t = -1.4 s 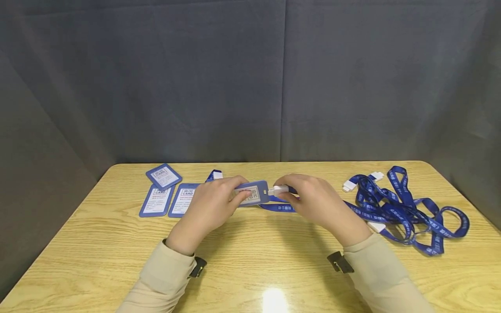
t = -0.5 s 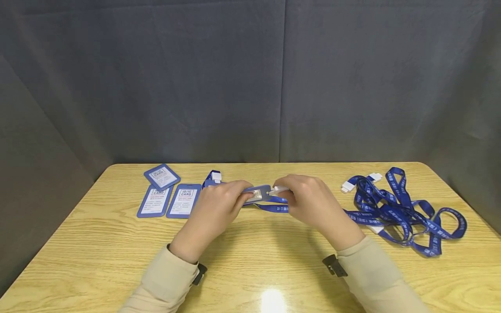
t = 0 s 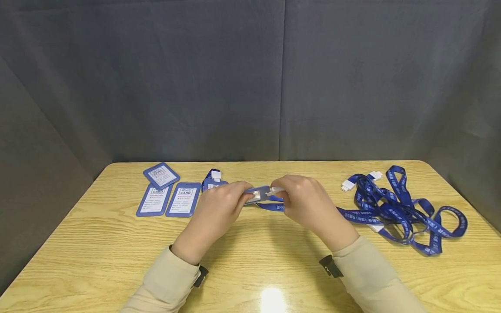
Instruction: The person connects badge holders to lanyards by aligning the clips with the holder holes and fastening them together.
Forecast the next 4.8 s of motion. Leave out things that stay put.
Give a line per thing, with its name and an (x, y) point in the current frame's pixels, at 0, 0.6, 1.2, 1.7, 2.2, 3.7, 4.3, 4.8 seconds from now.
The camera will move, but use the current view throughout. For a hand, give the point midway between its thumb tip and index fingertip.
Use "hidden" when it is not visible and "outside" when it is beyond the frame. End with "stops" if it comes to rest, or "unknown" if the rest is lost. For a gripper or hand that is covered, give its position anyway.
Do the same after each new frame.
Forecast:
blue badge holder: (253, 195) (252, 194) (249, 191) (242, 185) (238, 180) (221, 174) (237, 186) (242, 191)
blue lanyard with white clip: (278, 190) (279, 187) (283, 185) (286, 174) (288, 168) (268, 183) (275, 194) (278, 195)
left hand: (253, 191) (254, 190) (251, 186) (244, 180) (239, 172) (220, 162) (232, 180) (236, 188)
right hand: (279, 190) (278, 187) (273, 185) (289, 168) (295, 162) (293, 163) (291, 165) (289, 166)

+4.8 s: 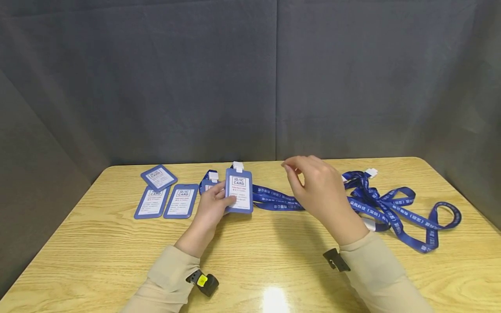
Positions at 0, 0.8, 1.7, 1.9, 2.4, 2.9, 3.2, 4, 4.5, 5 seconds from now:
blue badge holder: (239, 191) (237, 197) (236, 201) stops
left hand: (233, 188) (235, 191) (229, 174) (220, 172) (194, 172) (186, 186) (187, 193) (184, 203) (179, 197) (175, 187)
right hand: (285, 166) (281, 170) (282, 171) (282, 171) (281, 170) (281, 172) (281, 173) (279, 179) stops

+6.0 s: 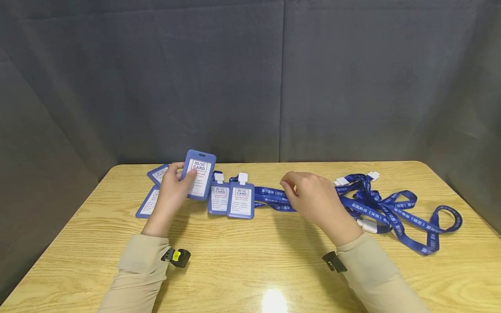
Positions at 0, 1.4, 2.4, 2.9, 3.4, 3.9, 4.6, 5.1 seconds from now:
blue badge holder: (197, 175) (228, 181) (231, 186) (232, 186) (233, 188) (235, 189) (239, 191) (242, 194)
blue lanyard with white clip: hidden hidden (345, 189) (346, 190) (347, 189) (347, 189) (360, 161) (367, 164)
left hand: (196, 166) (226, 171) (229, 175) (229, 175) (231, 176) (232, 177) (236, 179) (241, 182)
right hand: (282, 183) (327, 173) (336, 179) (338, 180) (338, 180) (337, 176) (344, 154) (347, 153)

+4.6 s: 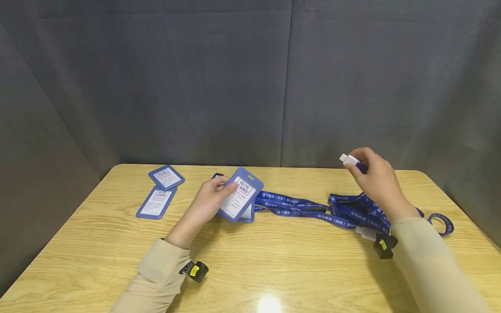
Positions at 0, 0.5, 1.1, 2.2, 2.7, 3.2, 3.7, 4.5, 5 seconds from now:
blue badge holder: (240, 194) (242, 196) (245, 197) (265, 196) (263, 200) (261, 199) (262, 198) (264, 200) (265, 202)
blue lanyard with white clip: (361, 167) (368, 170) (367, 173) (366, 175) (346, 183) (331, 191) (320, 197) (312, 203) (313, 203)
left hand: (237, 182) (242, 184) (244, 185) (267, 182) (268, 189) (265, 187) (267, 189) (270, 192) (271, 193)
right hand: (344, 160) (348, 159) (346, 161) (343, 164) (325, 174) (310, 184) (300, 192) (292, 195) (292, 196)

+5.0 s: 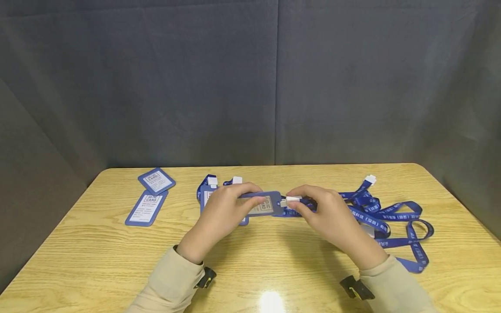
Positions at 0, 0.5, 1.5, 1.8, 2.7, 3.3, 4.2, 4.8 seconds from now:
blue badge holder: (259, 204) (262, 206) (263, 206) (263, 207) (265, 207) (266, 204) (252, 193) (256, 194)
blue lanyard with white clip: (308, 203) (310, 202) (309, 200) (309, 201) (307, 200) (313, 197) (311, 211) (309, 213)
left hand: (265, 195) (268, 196) (269, 195) (269, 194) (269, 195) (267, 193) (249, 177) (249, 179)
right hand: (287, 197) (289, 197) (289, 194) (289, 195) (286, 194) (295, 187) (314, 173) (310, 176)

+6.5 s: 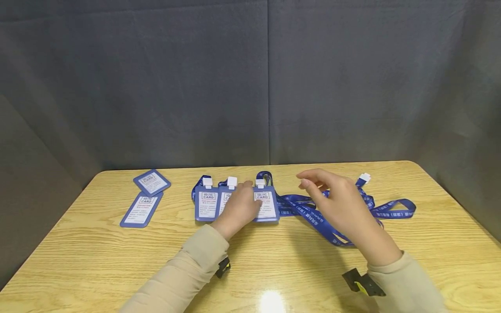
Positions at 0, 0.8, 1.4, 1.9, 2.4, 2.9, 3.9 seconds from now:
left hand: (255, 189) (248, 189) (213, 189) (181, 192) (159, 193) (153, 200) (155, 196)
right hand: (299, 178) (296, 182) (294, 183) stops

